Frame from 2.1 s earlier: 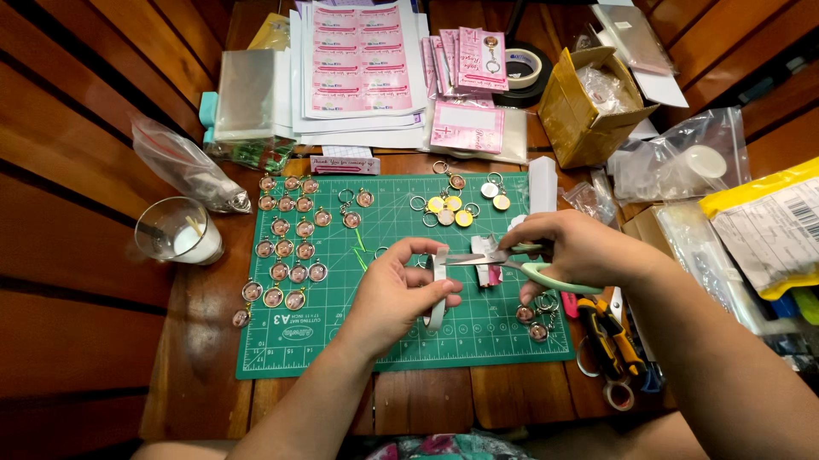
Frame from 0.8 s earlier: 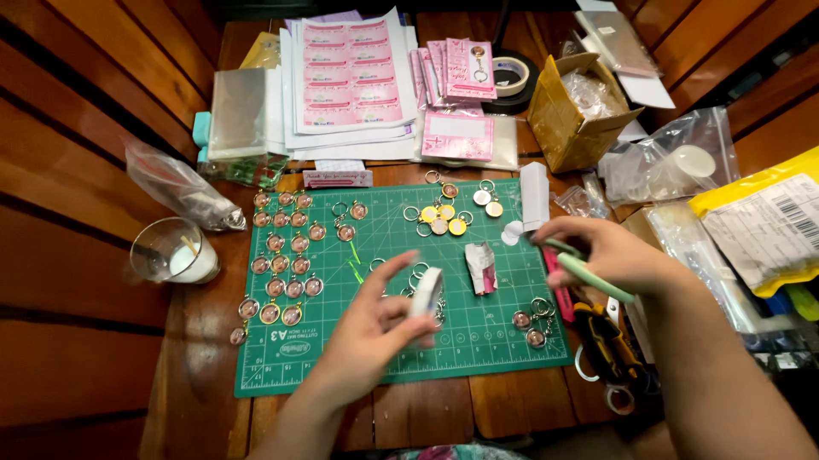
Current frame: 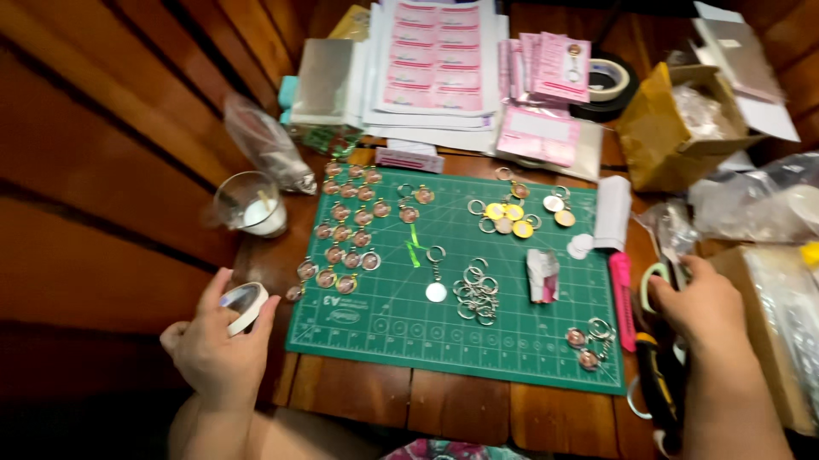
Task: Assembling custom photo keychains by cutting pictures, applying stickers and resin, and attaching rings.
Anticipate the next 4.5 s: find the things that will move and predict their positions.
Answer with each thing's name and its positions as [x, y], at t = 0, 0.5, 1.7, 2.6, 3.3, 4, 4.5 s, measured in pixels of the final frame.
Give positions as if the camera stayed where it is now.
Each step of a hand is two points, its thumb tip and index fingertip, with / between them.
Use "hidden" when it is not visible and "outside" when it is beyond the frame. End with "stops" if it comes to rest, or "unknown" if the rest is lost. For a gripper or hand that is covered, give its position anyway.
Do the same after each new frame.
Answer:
white tape roll: [241, 308] [239, 323] [255, 318] stops
folded white paper strip: [612, 213] [612, 213] [612, 213] [614, 206] [632, 167] [684, 124] [724, 91]
small piece of white tape: [225, 272] hidden hidden hidden hidden outside outside
left hand: [274, 297]/[222, 274] [255, 358]/[239, 300] [472, 345]/[495, 307] [398, 305]/[388, 284] [398, 308]/[386, 280] [393, 303]/[377, 278] [393, 302]/[376, 277]
right hand: [655, 278]/[681, 261] [677, 274]/[708, 252] [498, 309]/[502, 309] [612, 217]/[622, 178] [626, 192]/[661, 118] [707, 101]/outside [748, 106]/[781, 2]

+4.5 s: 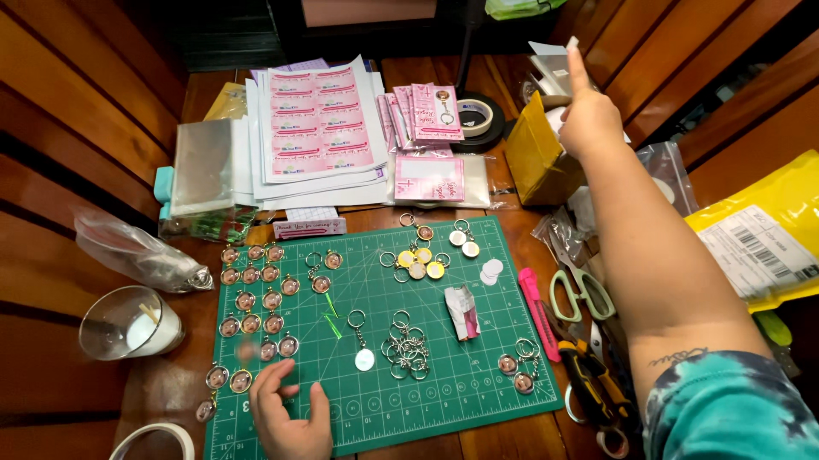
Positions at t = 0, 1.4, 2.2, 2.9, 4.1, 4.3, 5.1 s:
round photo cutout: [494, 266] [494, 266] [494, 266] [494, 266] [496, 265] [502, 258] [447, 287]
small piece of white tape: [572, 42] [555, 71] [581, 97] hidden hidden hidden hidden
left hand: [316, 385]/[291, 365] [316, 384]/[291, 362] [318, 385]/[295, 362] [318, 385]/[297, 361] [323, 385]/[300, 361] [339, 373]/[320, 350] [445, 294]/[453, 295]
right hand: [578, 129]/[573, 47] [549, 135]/[556, 73] [580, 99]/[583, 96] [503, 260]/[504, 266] [503, 260]/[504, 262] [512, 252]/[511, 257] [459, 281]/[460, 284]

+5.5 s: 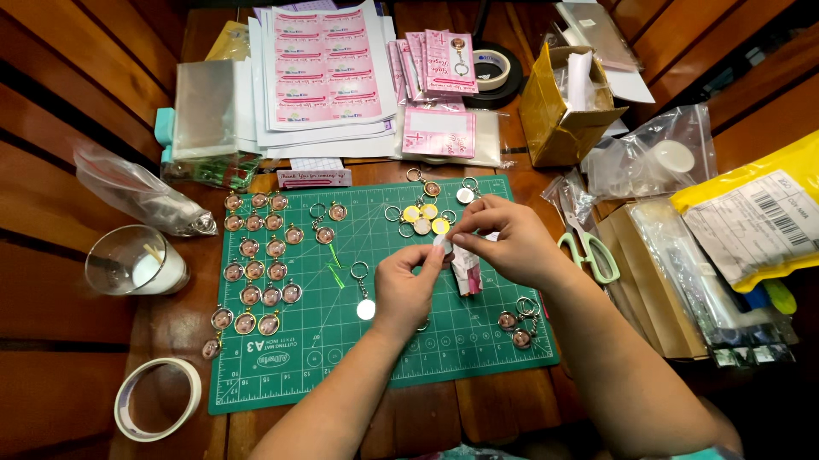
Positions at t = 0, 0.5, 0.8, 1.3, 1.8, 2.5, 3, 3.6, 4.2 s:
round photo cutout: [443, 244] [441, 243] [439, 244] [435, 246] [434, 247] [425, 240] stops
left hand: [441, 246]/[450, 252] [438, 247]/[450, 256] [438, 248]/[446, 258] [438, 256]/[442, 258] [427, 250]/[430, 250] [421, 240]/[422, 252] [418, 241]/[416, 251] stops
right hand: [455, 238]/[453, 237] [440, 247]/[440, 242] [445, 230]/[439, 242] [442, 236]/[439, 243] [444, 234]/[438, 237] [434, 244]/[427, 244] [430, 244]/[425, 243] [431, 244]/[427, 244] [462, 236]/[458, 235]

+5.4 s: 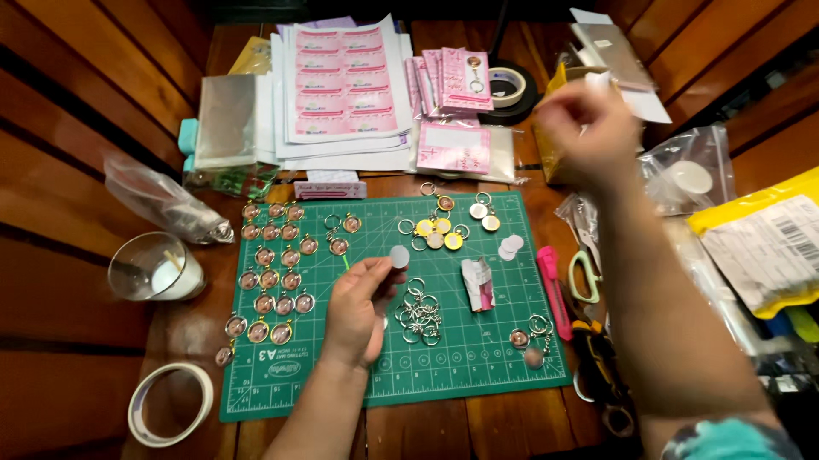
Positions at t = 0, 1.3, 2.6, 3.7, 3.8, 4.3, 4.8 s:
round photo cutout: [399, 257] [402, 288] [438, 282] [401, 295] stops
left hand: [386, 264]/[392, 262] [403, 291]/[411, 294] [396, 292]/[407, 281] stops
right hand: [549, 112]/[542, 111] [409, 282]/[409, 279] [445, 282]/[447, 279] [406, 293]/[410, 289] stops

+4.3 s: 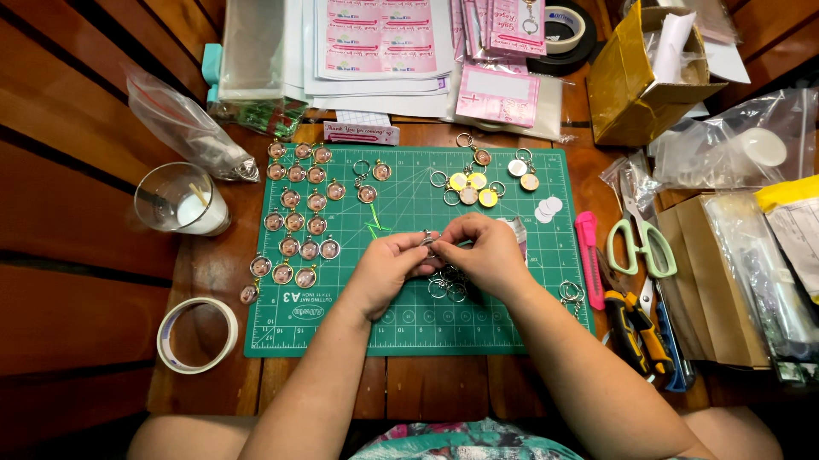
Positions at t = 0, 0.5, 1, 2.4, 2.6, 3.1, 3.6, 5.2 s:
silver round pendant keychain: [427, 245] [427, 245] [428, 245] [431, 247] [425, 238] [415, 235] [417, 236] [405, 239]
left hand: [427, 250]/[438, 237] [427, 250]/[437, 235] [426, 247]/[436, 234] [429, 244]/[441, 233] [431, 243]/[437, 233] [424, 236]/[430, 242] [415, 233]/[427, 239] [397, 230]/[418, 229]
right hand: [437, 246]/[441, 242] [437, 246]/[442, 243] [437, 247]/[440, 244] [442, 237]/[436, 239] [437, 238]/[434, 234] [456, 237]/[454, 232] [453, 242]/[451, 237] [778, 89]/[791, 81]

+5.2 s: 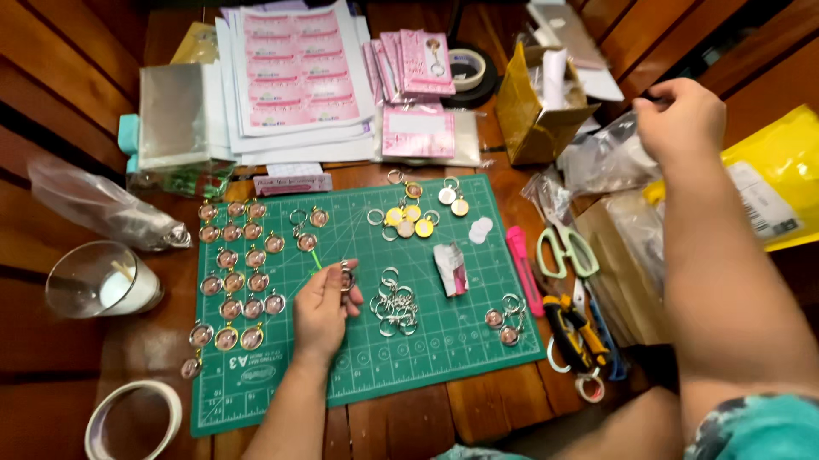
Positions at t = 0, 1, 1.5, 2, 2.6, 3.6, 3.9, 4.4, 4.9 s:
round photo cutout: hidden [339, 272] hidden hidden [304, 343] stops
silver round pendant keychain: [346, 279] [341, 272] [349, 275] [317, 329] [307, 343] stops
clear zip plastic bag: [614, 156] hidden hidden [567, 270] [447, 344] [446, 328] [441, 331] stops
left hand: [337, 271]/[358, 266] [323, 265]/[351, 251] [346, 276]/[357, 270] [314, 328]/[314, 330] [420, 298]/[424, 323] [444, 297]/[440, 324] [432, 290]/[440, 308] [427, 279]/[427, 292] [430, 279]/[434, 289]

